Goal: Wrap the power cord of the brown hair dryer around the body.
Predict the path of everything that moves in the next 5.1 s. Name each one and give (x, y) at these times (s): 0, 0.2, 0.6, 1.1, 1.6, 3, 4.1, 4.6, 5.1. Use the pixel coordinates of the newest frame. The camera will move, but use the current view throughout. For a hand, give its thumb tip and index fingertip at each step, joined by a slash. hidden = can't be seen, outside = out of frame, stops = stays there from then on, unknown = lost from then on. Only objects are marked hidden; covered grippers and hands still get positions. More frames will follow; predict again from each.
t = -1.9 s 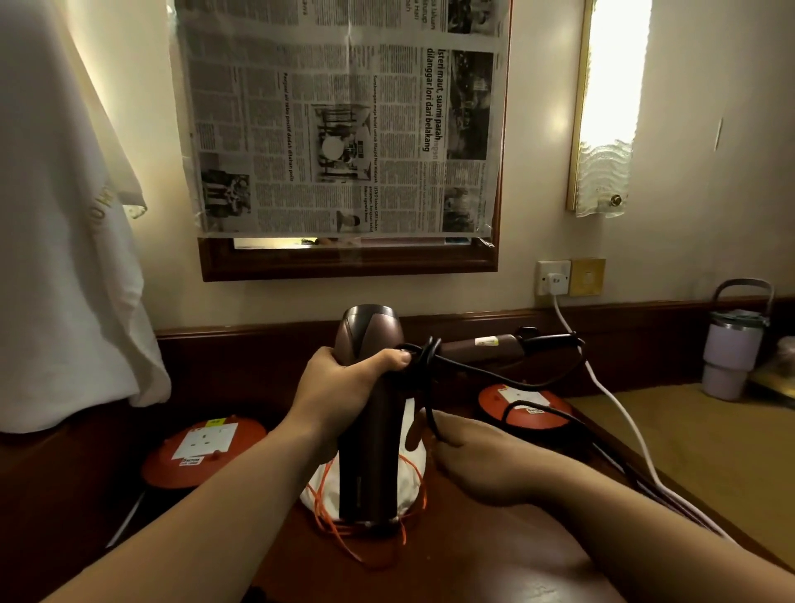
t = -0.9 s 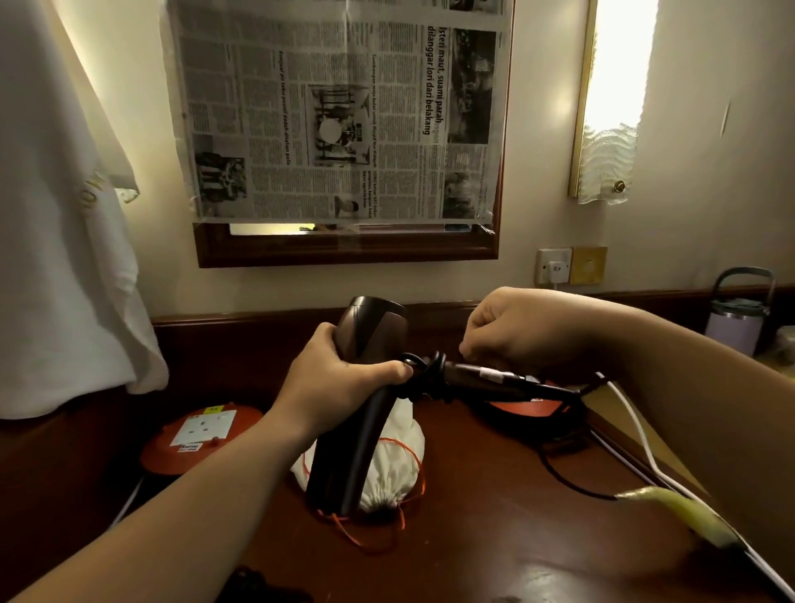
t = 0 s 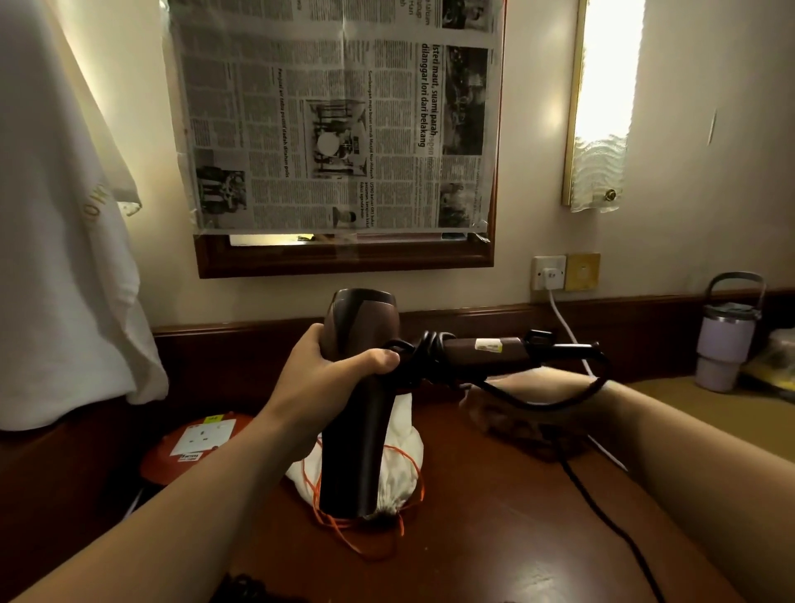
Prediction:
brown hair dryer: (368, 388) (376, 410) (371, 403) (372, 418) (366, 520) (267, 444) (409, 510) (499, 499) (521, 503)
left hand: (396, 367)/(365, 333) (411, 395)/(378, 347) (400, 364)/(354, 336) (407, 403)/(374, 347) (402, 472)/(363, 399) (334, 416)/(257, 352) (457, 462)/(409, 479) (532, 477)/(473, 477) (538, 470)/(497, 473)
right hand: (453, 423)/(458, 449) (493, 389)/(511, 392) (478, 380)/(458, 394) (499, 371)/(478, 367) (508, 471)/(542, 496) (463, 371)/(481, 399) (452, 487)/(436, 411) (532, 483)/(525, 445) (540, 482)/(546, 450)

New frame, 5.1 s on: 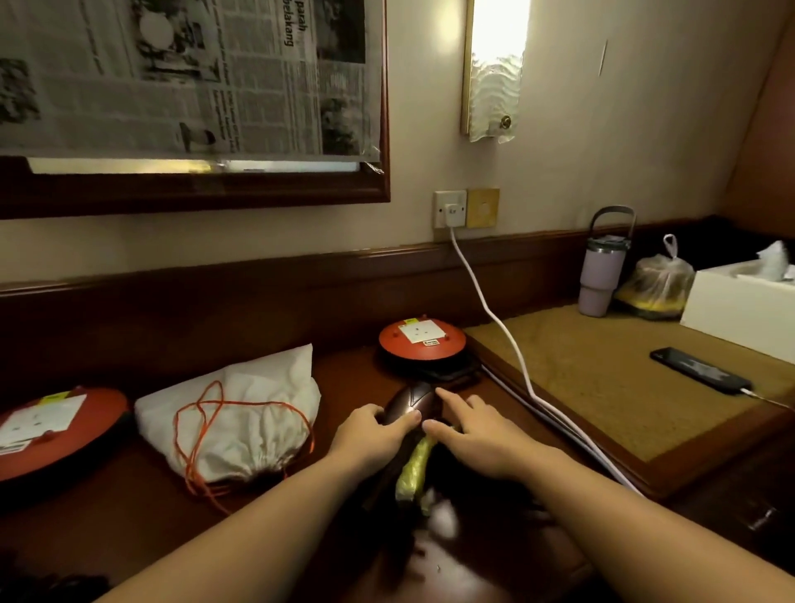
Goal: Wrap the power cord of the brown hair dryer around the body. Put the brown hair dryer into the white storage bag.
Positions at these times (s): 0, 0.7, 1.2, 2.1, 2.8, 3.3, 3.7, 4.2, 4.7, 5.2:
brown hair dryer: (406, 441) (239, 529) stops
white drawstring storage bag: (234, 418) (228, 407) (230, 404) (233, 406) (224, 428) (230, 459) (241, 425) (235, 417) (232, 417) (238, 431)
left hand: (423, 407)/(391, 414) (253, 467)/(241, 460) (256, 458)/(254, 447) (185, 435)/(185, 437) (174, 477)/(177, 482) (259, 372)/(263, 391) (209, 506)/(201, 482) (192, 465)/(179, 471) (106, 470)/(92, 456) (128, 512)/(102, 501)
right hand: (423, 418)/(437, 386) (266, 463)/(280, 434) (263, 450)/(266, 457) (272, 420)/(279, 412) (231, 435)/(254, 426) (263, 408)/(260, 417) (343, 396)/(348, 339) (296, 433)/(296, 434) (339, 397)/(341, 386) (334, 430)/(334, 409)

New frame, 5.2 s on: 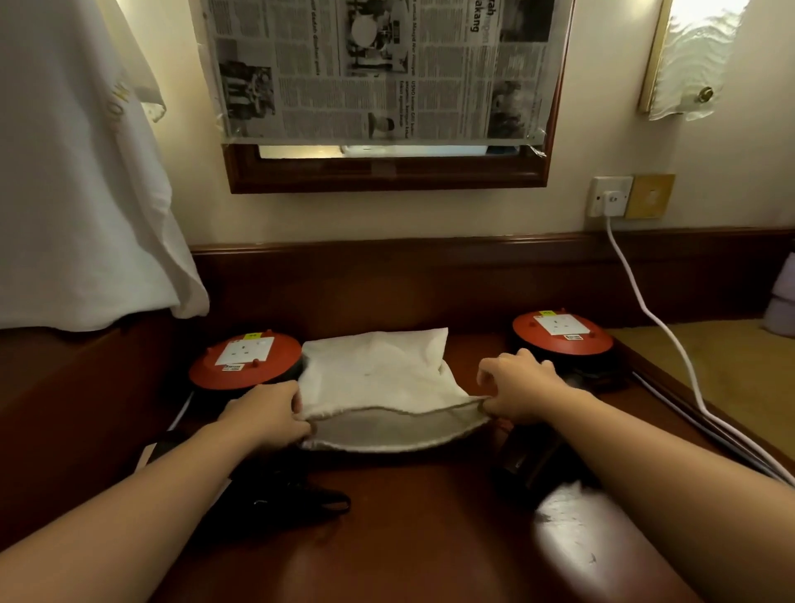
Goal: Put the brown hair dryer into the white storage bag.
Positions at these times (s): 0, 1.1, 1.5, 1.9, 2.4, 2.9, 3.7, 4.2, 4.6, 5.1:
brown hair dryer: (543, 448) (649, 432) (647, 438) (634, 430) (595, 408) (537, 397) (493, 372) (367, 447) (382, 416) (421, 410)
white drawstring storage bag: (383, 388) (360, 383) (360, 383) (360, 383) (360, 383) (360, 383) (377, 388) (404, 369) (392, 360) (389, 370)
left hand: (314, 432)/(296, 419) (568, 441)/(520, 399) (563, 439)/(522, 414) (566, 434)/(529, 412) (551, 417)/(519, 388) (505, 405)/(488, 361) (362, 433)/(362, 417) (364, 354)/(350, 370) (355, 367)/(345, 376) (340, 394)/(336, 394)
right hand: (480, 402)/(479, 383) (705, 465)/(718, 481) (742, 503)/(724, 478) (677, 423)/(653, 437) (601, 426)/(589, 403) (530, 422)/(538, 343) (498, 387)/(507, 318) (378, 458)/(375, 393) (400, 419)/(412, 374) (427, 405)/(464, 376)

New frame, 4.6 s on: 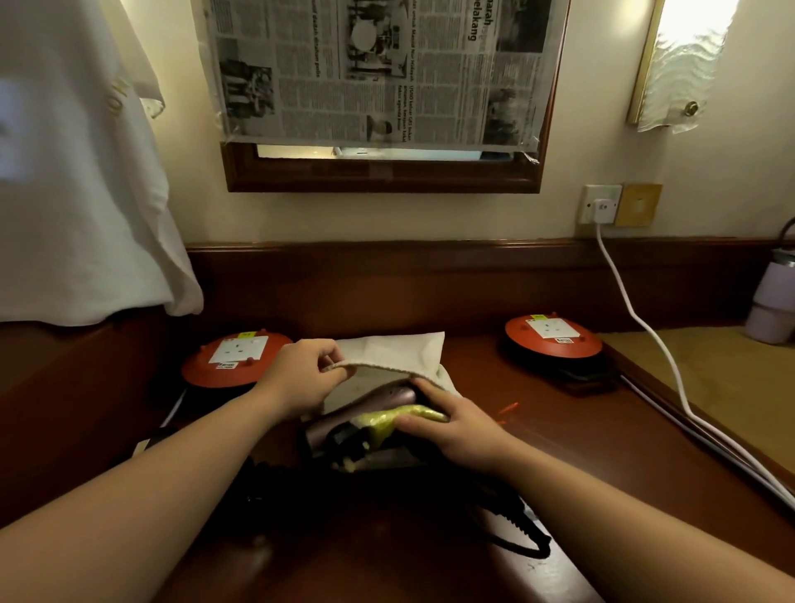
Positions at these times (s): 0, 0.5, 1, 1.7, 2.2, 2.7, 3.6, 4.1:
brown hair dryer: (379, 414) (416, 409) (425, 421) (423, 426) (451, 454) (429, 373) (418, 289) (413, 252)
white drawstring storage bag: (388, 361) (385, 371) (380, 381) (389, 385) (397, 391) (397, 387) (394, 316) (400, 282)
left hand: (351, 366)/(342, 374) (336, 393)/(332, 393) (334, 441)/(329, 429) (314, 440)/(299, 453) (312, 440)/(292, 447) (299, 354)/(280, 370) (296, 213)/(309, 213) (303, 221)/(306, 227)
right hand: (397, 417)/(408, 374) (423, 404)/(460, 376) (491, 402)/(495, 374) (502, 569)/(478, 399) (478, 475)/(483, 406) (520, 312)/(520, 322) (493, 206)/(492, 213) (495, 207)/(488, 211)

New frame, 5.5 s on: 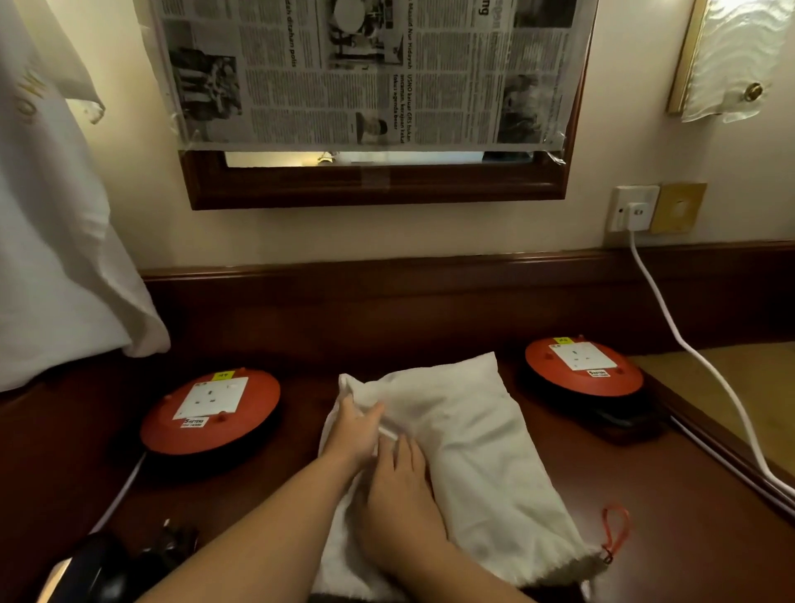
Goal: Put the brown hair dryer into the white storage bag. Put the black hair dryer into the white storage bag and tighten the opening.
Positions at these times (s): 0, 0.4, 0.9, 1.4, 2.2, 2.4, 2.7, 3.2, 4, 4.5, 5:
white drawstring storage bag: (453, 472) (457, 471) (456, 465) (442, 471) (442, 471) (442, 471) (442, 471) (442, 471) (437, 512) (480, 508) (454, 424)
black hair dryer: (87, 574) (87, 574) (87, 574) (87, 574) outside outside outside outside (382, 434) (410, 522) (379, 561)
left hand: (380, 397)/(348, 383) (384, 391)/(353, 388) (398, 401)/(370, 404) (258, 466)/(259, 466) (130, 524)/(87, 497) (167, 525)/(127, 509) (162, 560)/(118, 518) (150, 584)/(118, 546) (323, 536)/(325, 519) (372, 488)/(374, 507) (354, 420)/(361, 436)
right hand: (362, 470)/(381, 424) (355, 480)/(390, 459) (350, 489)/(402, 435) (282, 515)/(303, 493) (118, 602)/(133, 512) (148, 589)/(193, 499) outside/(172, 571) outside (427, 461)/(441, 370) (487, 532)/(459, 447) (451, 558)/(439, 544)

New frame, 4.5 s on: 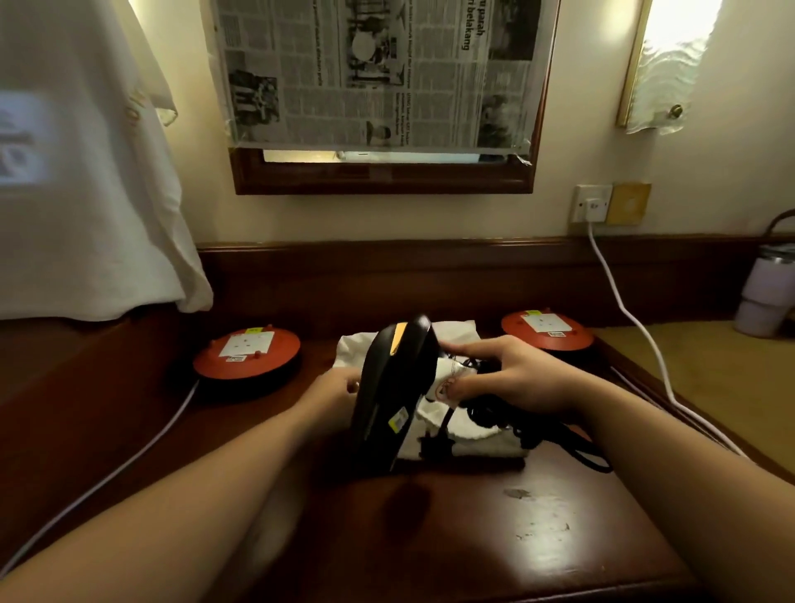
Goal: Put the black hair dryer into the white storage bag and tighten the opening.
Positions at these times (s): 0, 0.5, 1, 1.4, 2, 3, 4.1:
white drawstring storage bag: (453, 416) (435, 353) (409, 354) (415, 371) (415, 373) (412, 385) (419, 320)
black hair dryer: (400, 388) (379, 425) (404, 385) (402, 412) (374, 413) (420, 447) (371, 238)
left hand: (374, 392)/(375, 405) (363, 340)/(368, 351) (352, 382)/(349, 394) (359, 412)/(348, 413) (335, 418)/(330, 406) (345, 465)/(322, 460) (294, 212)/(289, 222)
right hand: (447, 388)/(432, 342) (426, 414)/(419, 414) (433, 380)/(432, 394) (424, 416)/(430, 406) (393, 428)/(384, 412) (501, 427)/(510, 406) (524, 208)/(518, 222)

